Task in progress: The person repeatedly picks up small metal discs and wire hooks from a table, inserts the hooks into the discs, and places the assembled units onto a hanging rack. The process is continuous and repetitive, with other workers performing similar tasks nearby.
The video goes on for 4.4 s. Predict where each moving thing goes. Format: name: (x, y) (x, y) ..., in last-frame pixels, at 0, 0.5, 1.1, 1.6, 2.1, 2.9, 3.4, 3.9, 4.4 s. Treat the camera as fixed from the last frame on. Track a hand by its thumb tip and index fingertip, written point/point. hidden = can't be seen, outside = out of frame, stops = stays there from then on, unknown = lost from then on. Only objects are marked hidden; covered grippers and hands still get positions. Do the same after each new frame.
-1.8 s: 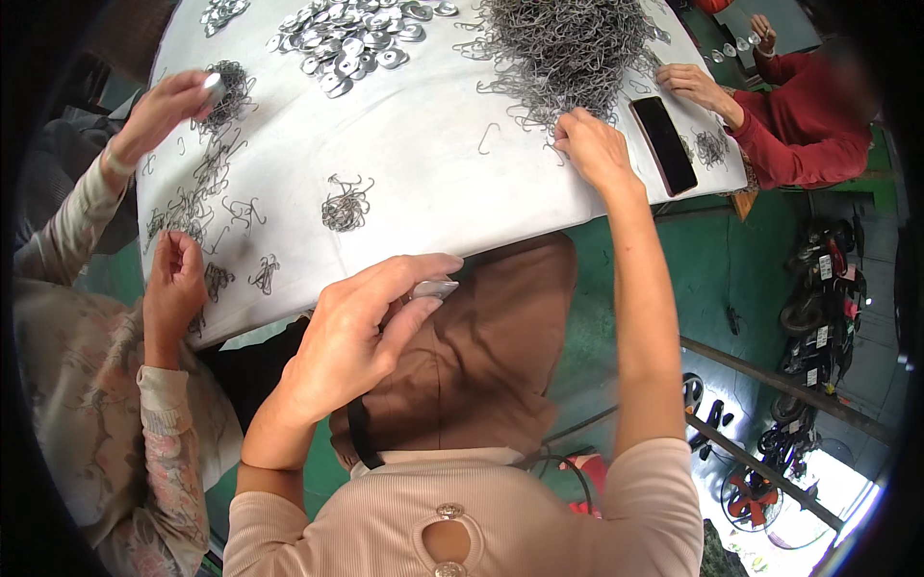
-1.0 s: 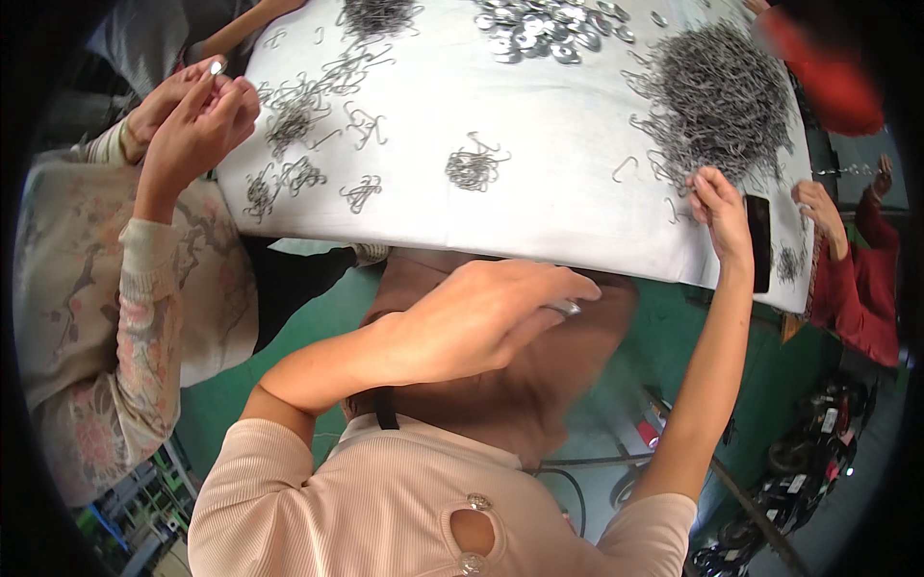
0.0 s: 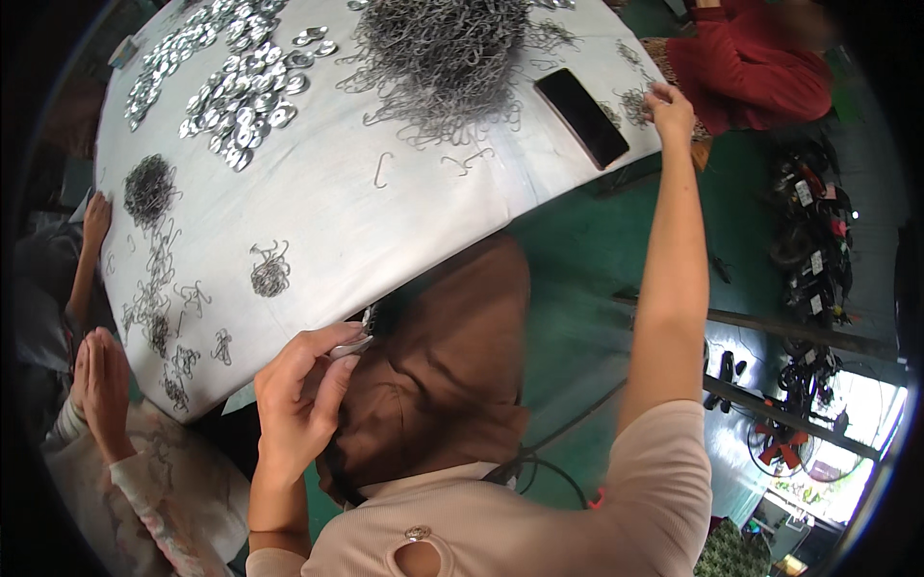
long chain of metal discs and hooks: (354, 342) (353, 347) (380, 365) (369, 355) (376, 322) (371, 311) (365, 318) (377, 312) (380, 312)
wire hook: hidden hidden hidden (486, 141) (443, 197) (385, 300) (393, 311) hidden hidden
shiny metal disc: hidden hidden hidden hidden hidden hidden hidden (375, 285) (380, 311)
left hand: (345, 356)/(350, 329) (353, 359)/(357, 328) (374, 379)/(381, 347) (372, 365)/(373, 336) (368, 339)/(367, 309) (350, 314)/(343, 292) (248, 145)/(246, 145) (358, 308)/(354, 290) (361, 332)/(358, 320)
right hand: (639, 92)/(645, 83) (463, 156)/(469, 153) (295, 225)/(298, 216) (491, 155)/(498, 144) (436, 209)/(440, 207) (374, 315)/(389, 305) (382, 330)/(397, 322) (380, 321)/(390, 311) (408, 195)/(417, 187)

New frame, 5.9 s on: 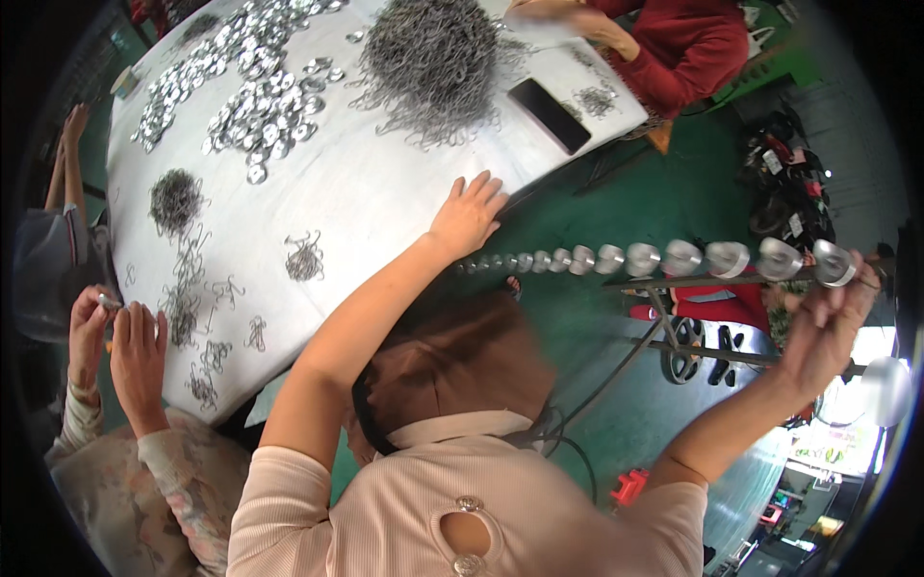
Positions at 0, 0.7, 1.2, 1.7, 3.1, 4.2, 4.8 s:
long chain of metal discs and hooks: (642, 260) hidden hidden outside outside stops
left hand: (490, 222)/(504, 197) (487, 220)/(514, 201) (460, 205)/(473, 203) (447, 194)/(459, 197) (451, 189)/(454, 193) stops

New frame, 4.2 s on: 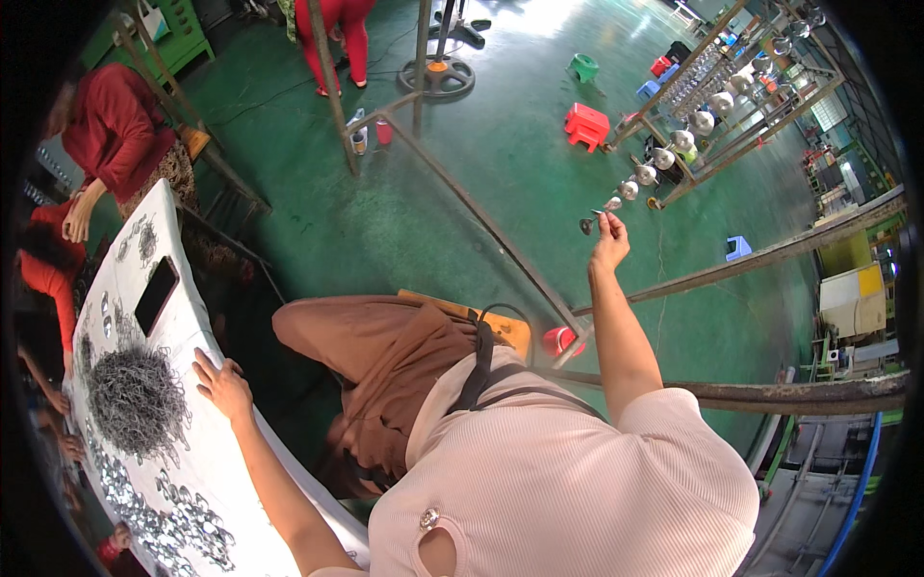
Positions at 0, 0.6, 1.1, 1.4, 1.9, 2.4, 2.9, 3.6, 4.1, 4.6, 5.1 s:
short chain of metal discs and hooks: (592, 221) (594, 221) (592, 218) (502, 200) (279, 250) (262, 275) (249, 342) (273, 422) (264, 429) (274, 425) (284, 424)
left hand: (230, 375)/(234, 374) (229, 375)/(234, 374) (239, 371)/(240, 364) (250, 360)/(247, 356) (165, 475)/(160, 478) (176, 471)/(166, 469) (193, 464)/(197, 472) (259, 434)/(259, 429) (263, 443)/(256, 440) (282, 430)/(273, 431) (292, 426)/(282, 426)
right hand: (602, 213)/(606, 213) (602, 213)/(619, 215) (598, 214)/(613, 211) (515, 193)/(524, 181) (286, 237)/(279, 218) (268, 261)/(259, 243) (253, 329)/(238, 311) (277, 419)/(261, 408) (282, 423)/(267, 411) (259, 392)/(245, 389) (178, 452)/(177, 452)

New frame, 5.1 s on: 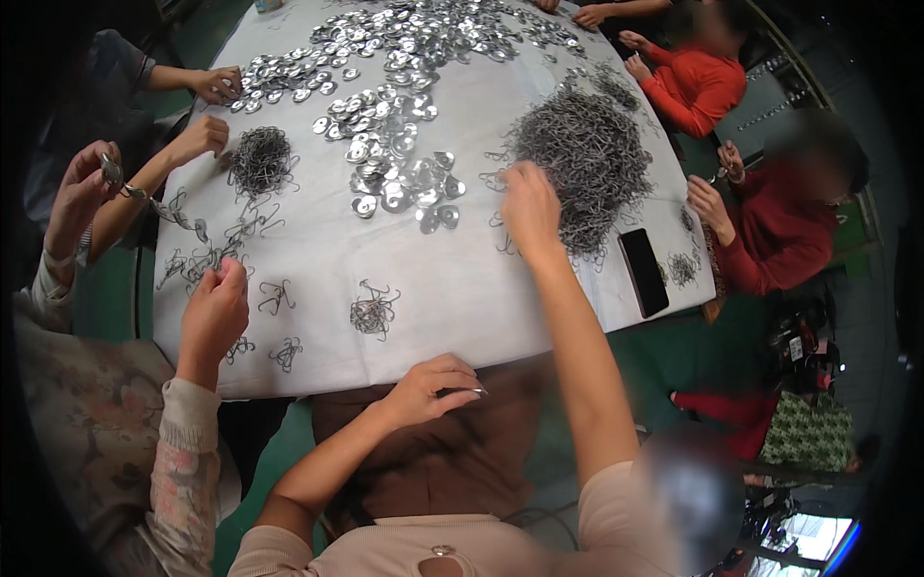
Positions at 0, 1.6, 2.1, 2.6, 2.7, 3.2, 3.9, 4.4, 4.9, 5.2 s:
right hand: (502, 190)/(500, 184) (513, 198)/(512, 197) (519, 240)/(519, 234) (495, 215)/(495, 209) (494, 215)/(494, 209) (499, 213)/(499, 206) (496, 227)/(497, 222) (509, 221)/(507, 213) (412, 265)/(410, 255) (476, 221)/(477, 215)

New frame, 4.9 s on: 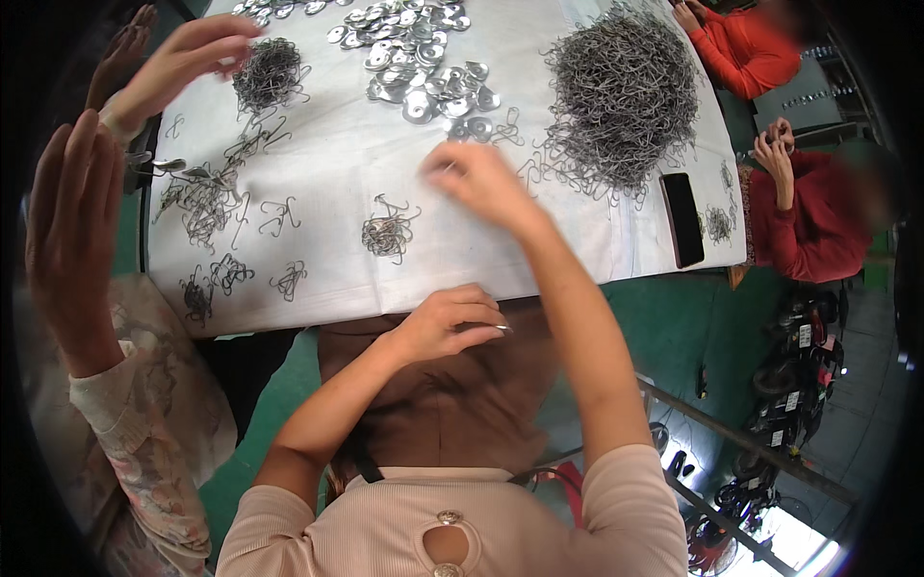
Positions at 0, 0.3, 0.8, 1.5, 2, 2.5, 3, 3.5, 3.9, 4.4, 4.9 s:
short chain of metal discs and hooks: (502, 329) (505, 326) (508, 326) (505, 325) (516, 322) (527, 314) (533, 322) (517, 327) (511, 322) (507, 314) (508, 322)
wire hook: hidden hidden hidden (510, 128) (548, 244) (541, 315) hidden hidden hidden hidden hidden
shiny metal disc: hidden hidden hidden (458, 136) (458, 136) (458, 136) (454, 135) (449, 134) (523, 309) (511, 315) hidden
left hand: (494, 335)/(501, 323) (499, 333)/(505, 322) (505, 333)/(507, 323) (500, 332)/(506, 321) (502, 329)/(513, 318) (510, 323)/(513, 311) (489, 162)/(482, 139) (442, 155)/(443, 145) (503, 311)/(503, 301) (487, 326)/(489, 311) (488, 332)/(491, 319)
right hand: (435, 180)/(433, 170) (509, 140)/(510, 133) (422, 183)/(421, 176) (512, 141)/(520, 137) (551, 252)/(546, 248) (538, 326)/(540, 322) (541, 333)/(547, 329) (520, 335)/(526, 331) (512, 327)/(520, 322) (520, 233)/(520, 225) (514, 223)/(518, 218)

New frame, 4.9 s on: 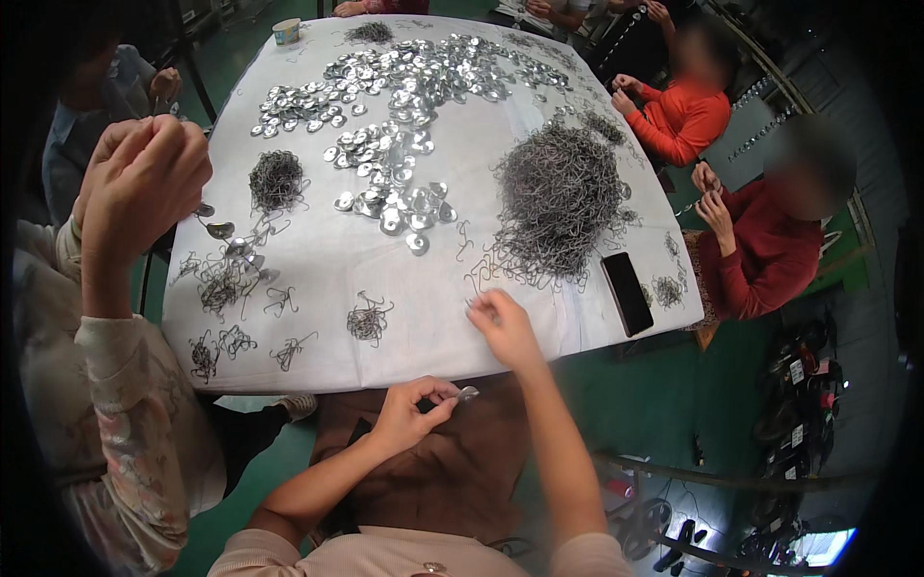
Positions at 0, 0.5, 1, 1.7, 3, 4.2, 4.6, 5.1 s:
short chain of metal discs and hooks: (466, 394) (481, 392) (475, 391) (460, 390) (437, 383) (471, 379) (477, 384) (467, 388)
wire hook: (471, 299) (491, 393) hidden hidden hidden hidden hidden hidden
shiny metal disc: (417, 244) (417, 244) (417, 244) (469, 366) hidden hidden hidden hidden
wire hook: hidden hidden hidden hidden hidden (479, 387) (497, 380) hidden
left hand: (449, 402)/(451, 392) (464, 401)/(466, 389) (418, 290)/(418, 275) (453, 366)/(455, 361) (457, 389)/(461, 381) (459, 386)/(459, 379) (427, 294)/(425, 284) (384, 238)/(378, 228)
right hand: (467, 313)/(471, 309) (495, 392)/(497, 387) (489, 399)/(496, 395) (466, 396)/(474, 393) (391, 301)/(395, 300) (484, 386)/(487, 382) (490, 389)/(497, 384) (480, 392)/(487, 390)

